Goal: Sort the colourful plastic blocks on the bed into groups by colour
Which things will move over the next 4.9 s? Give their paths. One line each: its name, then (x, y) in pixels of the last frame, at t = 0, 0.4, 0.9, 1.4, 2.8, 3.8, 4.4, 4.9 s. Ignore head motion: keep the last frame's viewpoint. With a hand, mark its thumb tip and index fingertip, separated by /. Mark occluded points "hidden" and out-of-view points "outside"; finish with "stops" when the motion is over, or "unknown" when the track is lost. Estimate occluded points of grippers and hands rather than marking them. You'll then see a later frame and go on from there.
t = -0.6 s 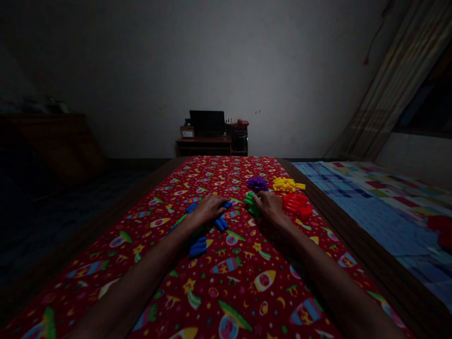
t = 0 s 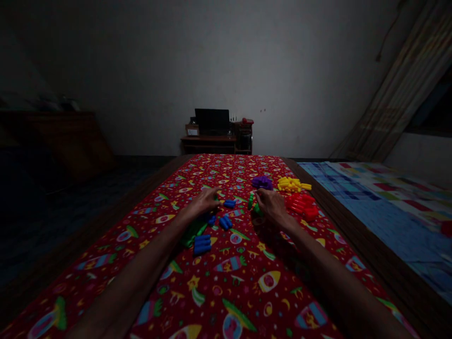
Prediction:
green plastic block: hidden hidden hidden hidden hidden hidden (248, 197) (261, 201)
left hand: (220, 203)/(223, 190) (246, 193)/(246, 188) (246, 206)/(248, 199) (230, 200)/(231, 191) (202, 204)/(204, 198) (193, 223)/(199, 216) (219, 212)/(220, 205) (205, 234)/(210, 228)
right hand: (257, 195)/(256, 196) (243, 203)/(238, 197) (251, 200)/(254, 208) (280, 209)/(278, 211) unknown

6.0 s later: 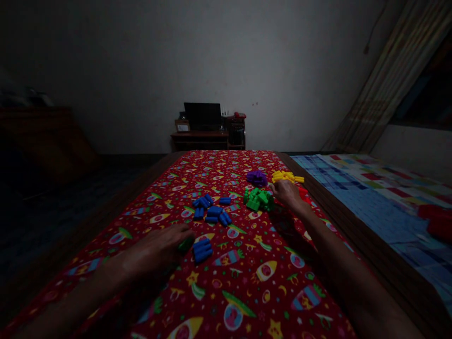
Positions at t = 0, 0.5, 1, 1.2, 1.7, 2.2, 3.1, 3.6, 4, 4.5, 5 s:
bunch of blue blocks: (211, 210) (211, 210) (211, 210) (211, 210) (214, 214) (223, 220) (210, 221) (211, 221) (211, 222) stops
green plastic block: (186, 244) (225, 208) (256, 194) hidden hidden hidden hidden hidden hidden hidden hidden
blue three-tube block: (202, 250) (202, 250) (200, 252) (202, 239) hidden hidden hidden hidden hidden hidden hidden
blue plastic block: hidden hidden hidden hidden hidden hidden hidden (224, 209) (224, 209) (244, 217) (280, 225)
left hand: (177, 258)/(195, 239) (226, 209)/(224, 204) (203, 254)/(206, 218) (204, 246)/(203, 216) (210, 200)/(209, 189) (231, 202)/(229, 208) (208, 218)/(209, 208) (208, 218)/(208, 211) (207, 217)/(207, 212) stops
right hand: (271, 186)/(274, 193) (225, 215)/(218, 205) (260, 193)/(257, 190) (260, 186)/(258, 189) (232, 206)/(231, 209) (221, 227)/(215, 217) (222, 230)/(221, 220) (287, 222)/(282, 221) (244, 220)/(235, 215) (248, 223)/(246, 217) (273, 224)/(264, 215)

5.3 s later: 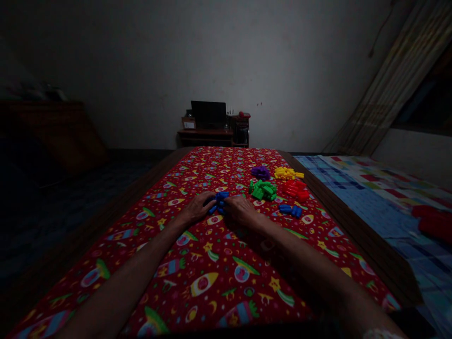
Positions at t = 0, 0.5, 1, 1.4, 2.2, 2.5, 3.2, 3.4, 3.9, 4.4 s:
bunch of blue blocks: (219, 202) (220, 204) (225, 203) (242, 205) (277, 209) (291, 211) stops
blue plastic block: hidden hidden hidden (265, 193) (284, 209) hidden hidden hidden hidden hidden
left hand: (216, 202)/(218, 199) (216, 202)/(218, 198) (221, 205)/(223, 202) (225, 209)/(230, 205) (218, 206)/(220, 192) (236, 218)/(238, 200) (232, 213)/(234, 200) (226, 213)/(226, 200) (248, 231)/(249, 210) (231, 213)/(233, 205)
right hand: (227, 209)/(226, 206) (285, 212)/(279, 210) (238, 212)/(232, 201) (268, 195)/(264, 190) (280, 197)/(279, 205) (249, 218)/(242, 209) (286, 205)/(278, 206) (282, 205)/(271, 204) (253, 223)/(246, 219) (304, 212)/(298, 211)

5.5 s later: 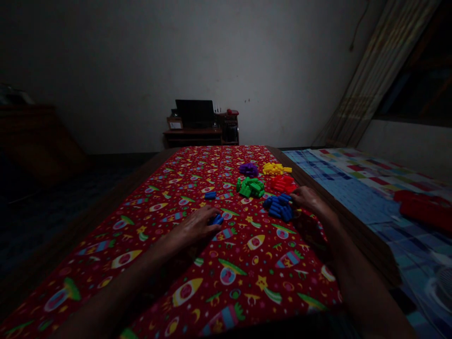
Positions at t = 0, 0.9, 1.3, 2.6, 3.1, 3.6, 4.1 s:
right hand: (290, 195)/(291, 204) (258, 207)/(259, 212) (264, 202)/(264, 206) (301, 175)/(300, 184) (304, 189)/(301, 197) stops

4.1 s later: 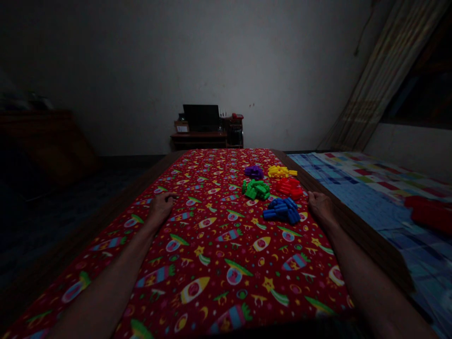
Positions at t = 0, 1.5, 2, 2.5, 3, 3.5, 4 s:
bunch of purple blocks: (254, 172) (254, 172) (254, 172) (226, 179) (214, 185) (214, 185) hidden
bunch of yellow blocks: (280, 172) (280, 172) (274, 171) (238, 174) (228, 184) (228, 184) hidden
bunch of red blocks: (288, 188) (288, 188) (285, 189) (262, 186) (271, 188) (260, 188) hidden
bunch of green blocks: (256, 189) (256, 189) (256, 189) (248, 196) (240, 200) (240, 200) hidden
bunch of blue blocks: (282, 210) (282, 210) (282, 210) (282, 210) (282, 210) (276, 196) hidden
left hand: (172, 199)/(178, 198) (172, 199)/(177, 198) (172, 196)/(176, 199) (173, 197)/(177, 199) (204, 195)/(207, 185) (282, 212)/(284, 208) (215, 197)/(222, 190)

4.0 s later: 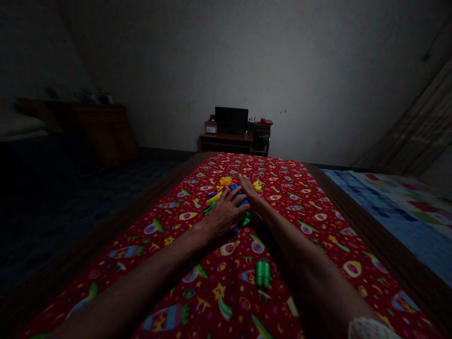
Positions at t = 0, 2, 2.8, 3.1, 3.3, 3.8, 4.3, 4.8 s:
heap of mixed-colour blocks: (232, 200) (207, 213) (205, 216) (192, 225) (190, 226) (197, 217) (200, 215) (196, 220)
left hand: (242, 215)/(250, 208) (201, 174)/(208, 180) (181, 205)/(187, 198) (192, 191)/(199, 188) (200, 184)/(205, 181) (177, 285)/(192, 240) (201, 224)/(205, 201) (166, 212)/(170, 200)
right hand: (237, 174)/(229, 179) (208, 175)/(200, 181) (222, 237)/(223, 207) (195, 231)/(194, 200) (197, 229)/(192, 201) (232, 185)/(231, 181) (207, 166)/(205, 172) (200, 182)/(200, 189)

